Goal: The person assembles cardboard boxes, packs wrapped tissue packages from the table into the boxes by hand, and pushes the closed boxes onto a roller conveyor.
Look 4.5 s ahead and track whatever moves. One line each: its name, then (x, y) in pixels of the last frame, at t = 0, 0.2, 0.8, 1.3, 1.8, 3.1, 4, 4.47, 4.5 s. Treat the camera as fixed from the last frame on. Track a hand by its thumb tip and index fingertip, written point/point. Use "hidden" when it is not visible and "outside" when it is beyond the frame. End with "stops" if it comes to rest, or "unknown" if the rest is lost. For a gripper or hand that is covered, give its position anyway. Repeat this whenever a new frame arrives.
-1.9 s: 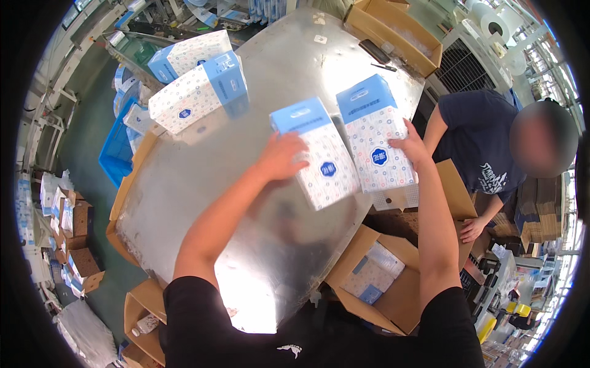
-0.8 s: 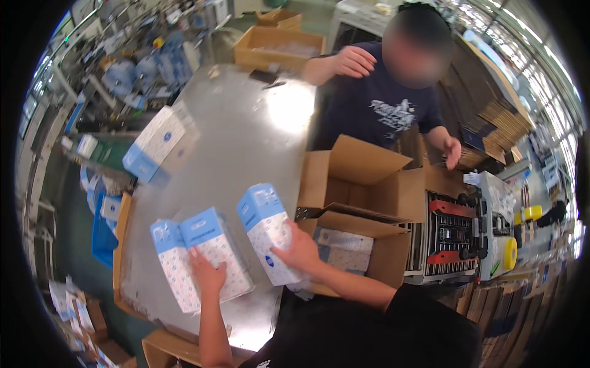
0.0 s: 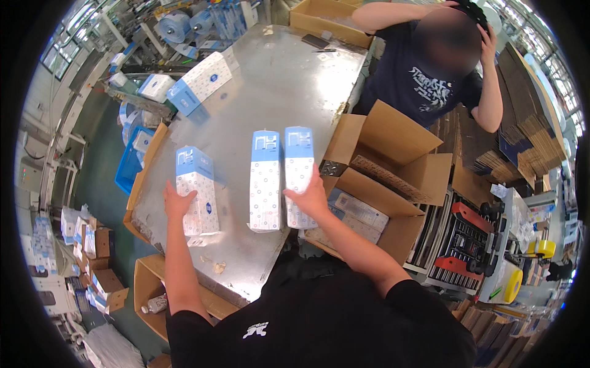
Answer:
blue and white tissue pack: (301, 177) (304, 181) (366, 175) (346, 260) (342, 250) (323, 246) stops
blue and white tissue pack: (265, 180) (265, 180) (315, 156) (353, 244) (353, 237) (345, 229) (393, 255) stops
blue and white tissue pack: (197, 191) (204, 192) (261, 135) (362, 222) (367, 212) (377, 212) (368, 213) (404, 236) (404, 236)
cardboard box with navy top: (364, 219) (364, 219) (364, 219) (364, 219) (364, 219) (364, 219) (364, 219) (384, 253) (382, 252)
left hand: (198, 188)/(176, 173) (198, 194)/(195, 190) (257, 198)/(259, 177) (343, 227)/(356, 209) (361, 217)/(368, 199) (362, 209)/(393, 204) (339, 221)/(356, 208) (351, 225)/(353, 232) (358, 239)/(363, 239)
right hand: (294, 191)/(321, 165) (299, 190)/(314, 175) (334, 220)/(341, 194) (394, 295)/(395, 294) (372, 261)/(386, 248) (362, 245)/(370, 229) (399, 258)/(405, 251) (402, 278)/(415, 266) (400, 282)/(412, 267)

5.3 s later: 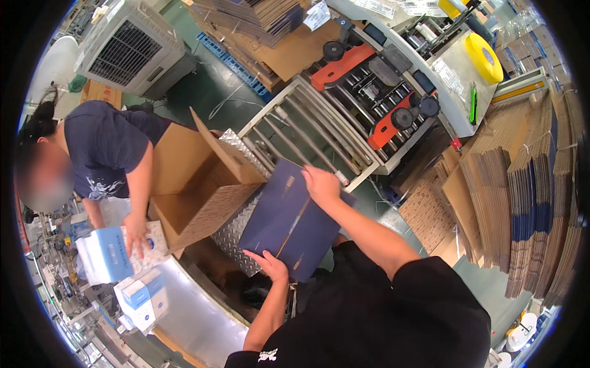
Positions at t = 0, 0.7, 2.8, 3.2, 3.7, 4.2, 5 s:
cardboard box with navy top: (295, 219) (351, 100) hidden hidden hidden hidden hidden
cardboard box with navy top: hidden hidden hidden (258, 360) (231, 292) (250, 297) (293, 278)
left hand: (265, 249)/(244, 246) (318, 119)/(293, 116) (294, 309)/(243, 297) (235, 310)/(224, 310) (209, 296)/(183, 307) (217, 315)/(193, 304) (278, 280)/(250, 261)
right hand: (306, 173)/(308, 165) (324, 114)/(333, 91) unknown

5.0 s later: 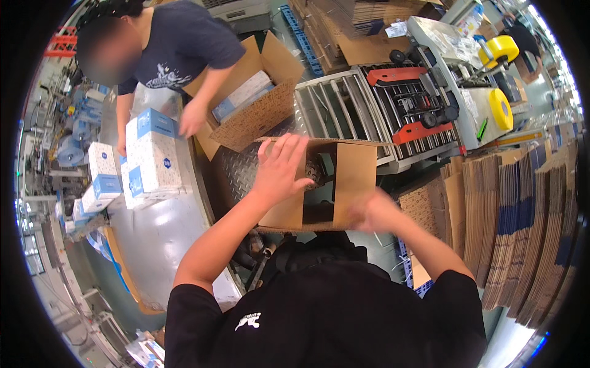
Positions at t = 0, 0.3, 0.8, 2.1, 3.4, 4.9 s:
cardboard box with navy top: (318, 184) (294, 183) (296, 165) (238, 185) (254, 169) (201, 197)
blue and white tissue pack: hidden hidden hidden (103, 214) (103, 214) (123, 184)
left hand: (308, 176)/(303, 136) (276, 204)/(266, 178) (204, 189)/(222, 186) (173, 301)/(175, 297) (165, 310)/(155, 308) (114, 196)/(101, 188)
right hand: (361, 230)/(350, 197) (343, 205)/(348, 182) (370, 184)/(365, 163) (285, 180)/(287, 160) (302, 165)/(302, 158) (152, 185)/(132, 171)

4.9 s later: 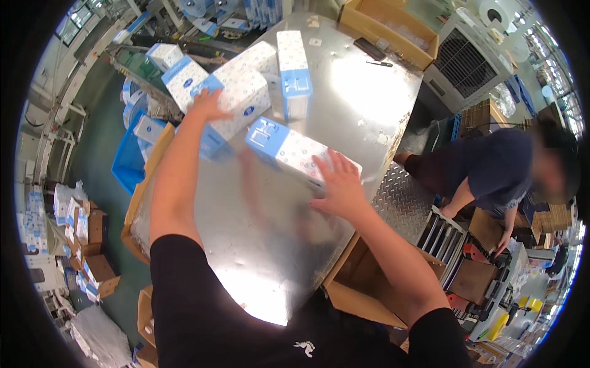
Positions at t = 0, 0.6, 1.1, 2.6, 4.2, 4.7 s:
blue and white tissue pack: (302, 155) (512, 217) (482, 286) (388, 287) hidden hidden
blue and white tissue pack: (233, 99) (226, 157) (404, 234) (392, 265) hidden hidden
blue and white tissue pack: (293, 66) (293, 66) (293, 66) (340, 116) (376, 281) (376, 281)
blue and white tissue pack: (249, 61) (249, 61) (249, 61) (249, 61) (278, 107) (295, 109)
blue and white tissue pack: (185, 81) (185, 81) (185, 81) (185, 81) (185, 81) (254, 151)
left hand: (238, 117)/(230, 86) (188, 165)/(210, 156) (374, 282)/(381, 242) (316, 152)/(312, 138) (306, 178)/(300, 161) (240, 138)/(238, 136)
right hand: (325, 193)/(327, 156) (496, 266)/(505, 242) (452, 315)/(471, 293) (394, 272)/(405, 255) (378, 255)/(374, 249) (285, 156)/(292, 142)

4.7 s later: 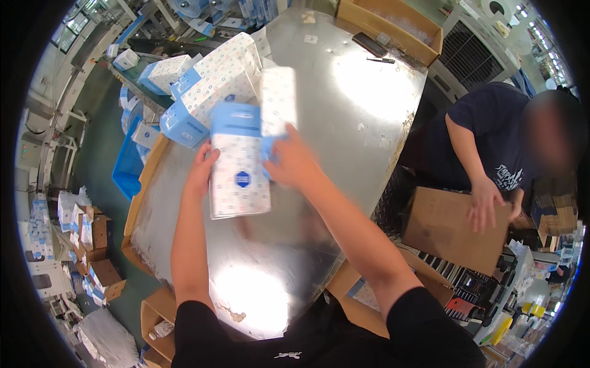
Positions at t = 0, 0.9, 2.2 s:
blue and white tissue pack: (278, 112) (339, 148) (374, 334)
blue and white tissue pack: (238, 161) (297, 154) (410, 330)
blue and white tissue pack: (212, 89) (261, 142) (426, 312)
left hand: (220, 150)/(219, 147) (256, 148)/(257, 147) (385, 298)/(408, 285)
right hand: (268, 169)/(275, 151) (331, 158)/(329, 161) (381, 334)/(406, 318)

